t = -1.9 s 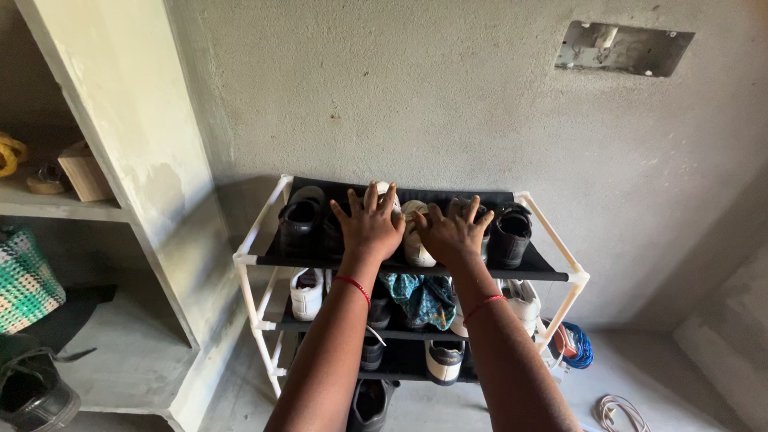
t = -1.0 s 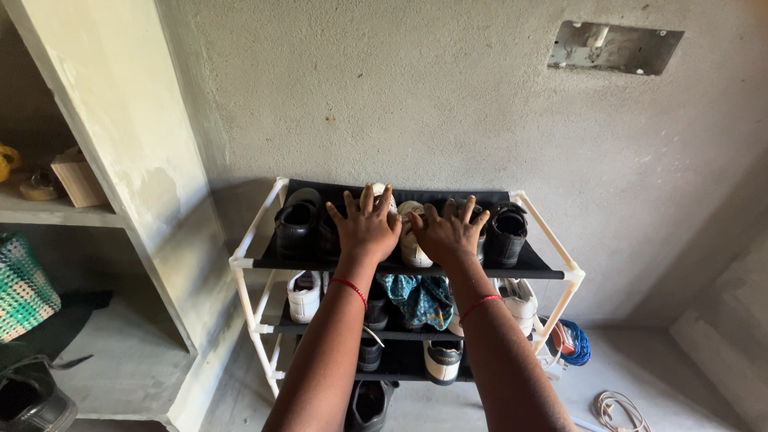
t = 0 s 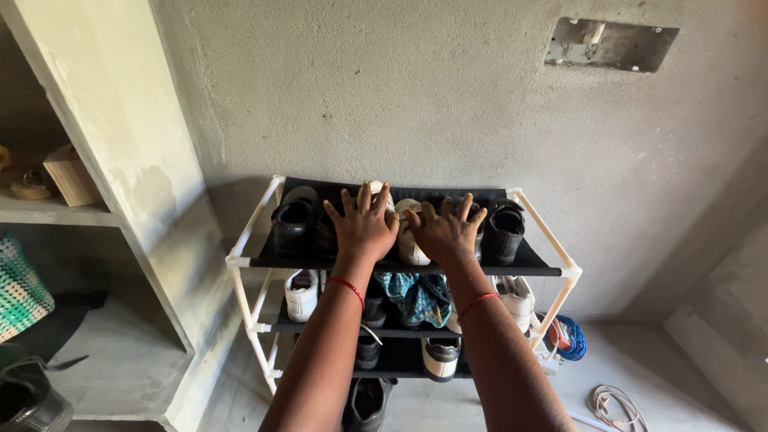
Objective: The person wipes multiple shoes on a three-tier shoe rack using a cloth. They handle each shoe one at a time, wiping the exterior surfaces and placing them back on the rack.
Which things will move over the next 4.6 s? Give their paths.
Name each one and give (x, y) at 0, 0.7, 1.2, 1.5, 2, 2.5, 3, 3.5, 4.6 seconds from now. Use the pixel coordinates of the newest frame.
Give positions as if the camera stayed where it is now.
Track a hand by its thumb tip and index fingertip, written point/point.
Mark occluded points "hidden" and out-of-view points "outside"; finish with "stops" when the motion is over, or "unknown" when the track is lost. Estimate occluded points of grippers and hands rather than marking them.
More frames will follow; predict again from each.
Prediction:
blue patterned cloth: (418, 295) (418, 295) (418, 295) (418, 295) (418, 295) (418, 295) (418, 295) (417, 294) (464, 303)
left hand: (394, 215)/(384, 184) (396, 216)/(385, 184) (396, 214)/(385, 185) (408, 222)/(402, 182) (424, 326)/(424, 298) (427, 306)/(425, 275) (400, 302)/(396, 283) (400, 302)/(402, 292) (428, 274)/(437, 272)
right hand: (410, 214)/(426, 202) (410, 214)/(427, 204) (409, 214)/(426, 205) (412, 213)/(426, 203) (411, 211)/(426, 204) (408, 214)/(423, 191) (419, 310)/(421, 283) (430, 314)/(417, 286) (453, 294)/(451, 285)

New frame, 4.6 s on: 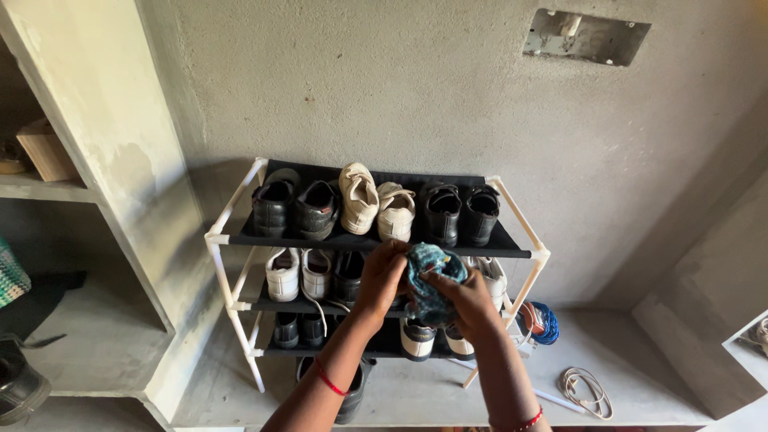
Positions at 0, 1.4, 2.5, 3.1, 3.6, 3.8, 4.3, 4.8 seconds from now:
blue patterned cloth: (432, 280) (496, 177) (483, 171) (441, 162) (448, 239) (459, 182) (476, 210) (460, 174)
black strap shoe: (480, 215) (475, 218) (436, 172) (437, 206) (444, 203) (439, 189) (428, 206) (435, 215)
left hand: (405, 256)/(413, 255) (455, 250)/(457, 242) (431, 212)/(428, 184) (424, 217)/(436, 203) (421, 201)/(421, 175) (422, 206)/(420, 179) (398, 202)/(412, 188) (404, 203)/(417, 188)
right hand: (427, 275)/(426, 267) (490, 200)/(502, 174) (431, 221)/(486, 181) (430, 190)/(439, 164) (438, 285)/(435, 255) (452, 225)/(458, 192) (483, 253)/(479, 214) (469, 197)/(457, 170)

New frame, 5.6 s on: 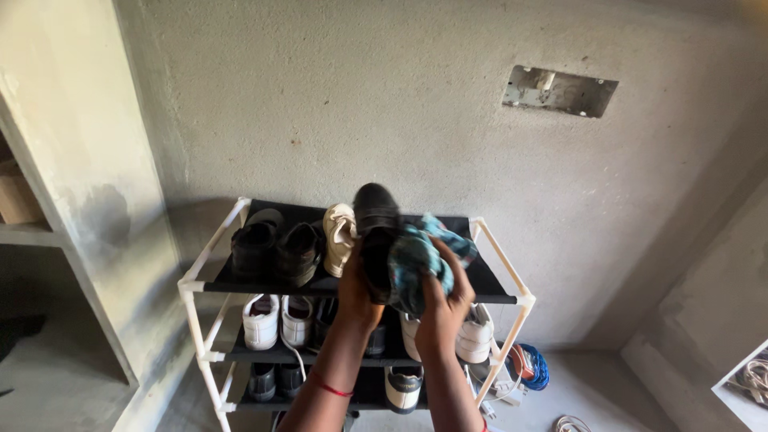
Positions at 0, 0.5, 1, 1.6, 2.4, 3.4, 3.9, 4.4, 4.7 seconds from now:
blue patterned cloth: (424, 262) (403, 267) (429, 245) (467, 224) (442, 274) (512, 245) (500, 243) (445, 241) (556, 230)
black strap shoe: (378, 238) (385, 222) (416, 218) (418, 263) (404, 249) (463, 238) (463, 249) (473, 254) (473, 254)
left hand: (355, 239)/(382, 232) (369, 242)/(406, 236) (403, 247)/(403, 216) (402, 258)/(410, 230) (368, 246)/(388, 238) (385, 249)/(403, 244) stops
right hand: (432, 288)/(436, 246) (376, 304)/(374, 279) (417, 277)/(414, 242) (466, 241)/(466, 210) (439, 286)/(444, 258) (478, 264)/(491, 251) (462, 259)/(484, 245) (434, 269)/(430, 249) (540, 216)/(561, 206)

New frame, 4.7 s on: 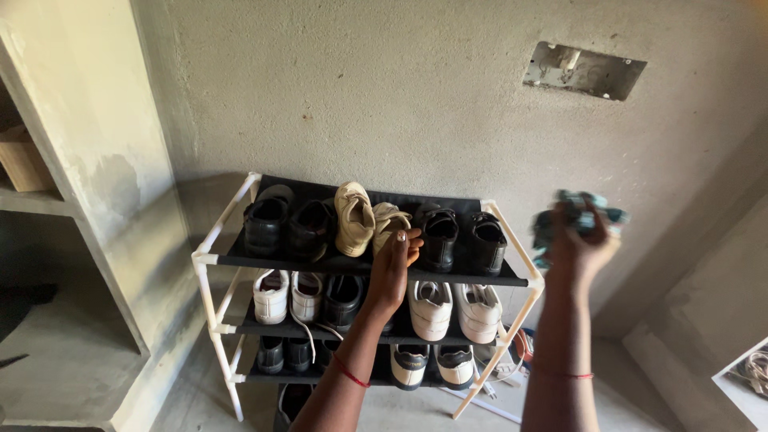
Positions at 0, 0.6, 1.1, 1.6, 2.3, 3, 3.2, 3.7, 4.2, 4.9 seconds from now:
blue patterned cloth: (574, 221) (456, 232) (467, 233) (490, 267) (451, 229) (429, 281) (434, 297) (489, 232) (478, 229) (438, 292)
black strap shoe: (438, 238) (439, 230) (444, 234) (422, 247) (440, 262) (425, 229) (422, 236) (431, 257) (433, 268) (388, 232)
left hand: (399, 235)/(417, 232) (401, 234)/(411, 226) (403, 238)/(407, 226) (387, 230)/(397, 214) (418, 252)/(421, 212) (394, 230)/(394, 194) (391, 229)/(387, 194) (391, 234)/(404, 216) (392, 238)/(421, 227) (342, 224)/(377, 209)
right hand: (558, 206)/(581, 197) (440, 249)/(439, 223) (447, 246)/(458, 225) (462, 280)/(479, 245) (451, 235)/(462, 216) (404, 322)/(405, 288) (423, 339)/(419, 307) (485, 272)/(480, 233) (472, 259)/(476, 224) (407, 316)/(430, 283)

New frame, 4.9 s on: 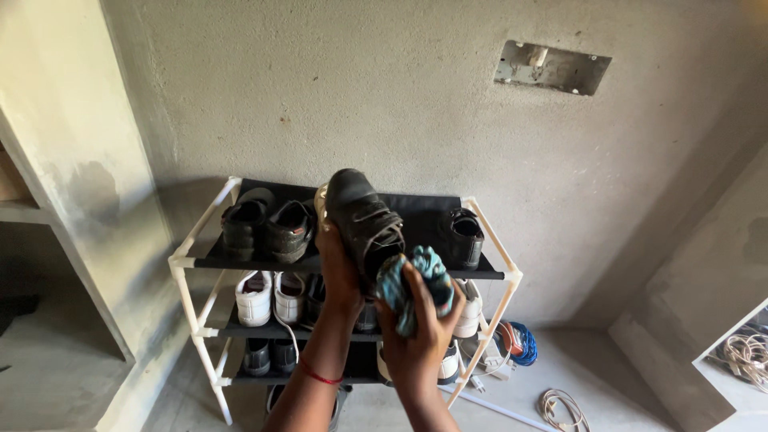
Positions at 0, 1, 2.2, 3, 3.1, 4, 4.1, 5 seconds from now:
blue patterned cloth: (414, 284) (431, 228) (448, 260) (367, 308) (380, 307) (384, 284) (382, 288) (387, 228)
black strap shoe: (366, 228) (419, 225) (413, 235) stops
cream sneaker: (368, 224) (368, 224) (366, 239) (350, 233) (350, 233) (332, 231) (338, 234) (364, 224)
left hand: (323, 222)/(358, 207) (362, 257)/(374, 258) (342, 235)/(359, 221) (317, 238)/(344, 224) (316, 242)/(344, 228) (295, 235)/(328, 222) (300, 230)/(333, 222) (315, 236)/(316, 220)
right hand: (386, 309)/(406, 276) (413, 244)/(428, 227) (427, 277)/(441, 248) (363, 354)/(349, 319) (380, 346)/(372, 314) (362, 308)/(382, 270) (349, 313)/(373, 271) (374, 254)/(379, 228)

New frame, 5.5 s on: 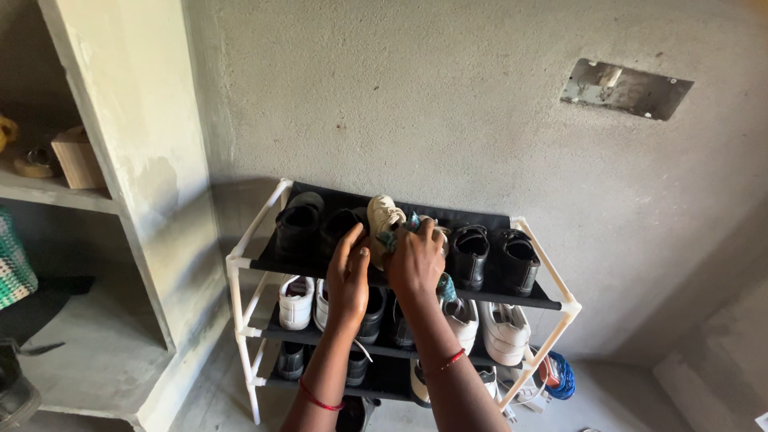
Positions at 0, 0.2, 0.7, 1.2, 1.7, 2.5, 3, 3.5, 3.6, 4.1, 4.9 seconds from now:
blue patterned cloth: (404, 238) (421, 240) (469, 220) (390, 306) (437, 231) (393, 308) (426, 247) (393, 235) (383, 237) (410, 234) (440, 270)
cream sneaker: (383, 228) (398, 221) (412, 249) (378, 235) (401, 253) (352, 238) (400, 227) (381, 226) (378, 228) (377, 245) hidden
black slip-on shoe: (338, 230) (338, 230) (338, 230) (338, 230) (338, 230) (351, 232) (358, 232) (337, 215) (332, 209) (336, 211) (403, 246)
left hand: (365, 251)/(360, 228) (366, 246)/(366, 229) (393, 262)/(385, 221) (352, 247)/(354, 213) (358, 248)/(384, 231) (327, 247)/(356, 241) (354, 253)/(352, 227) (344, 235)/(336, 236) (341, 238)/(333, 237) (349, 237)/(343, 230) (373, 252)/(375, 226)
right hand: (391, 256)/(400, 234) (402, 256)/(417, 235) (437, 226)/(463, 195) (383, 346)/(383, 311) (451, 276)/(428, 233) (379, 337)/(386, 284) (406, 254)/(421, 227) (370, 243)/(390, 229) (367, 252)/(382, 232) (390, 229)/(405, 220) (417, 276)/(428, 249)

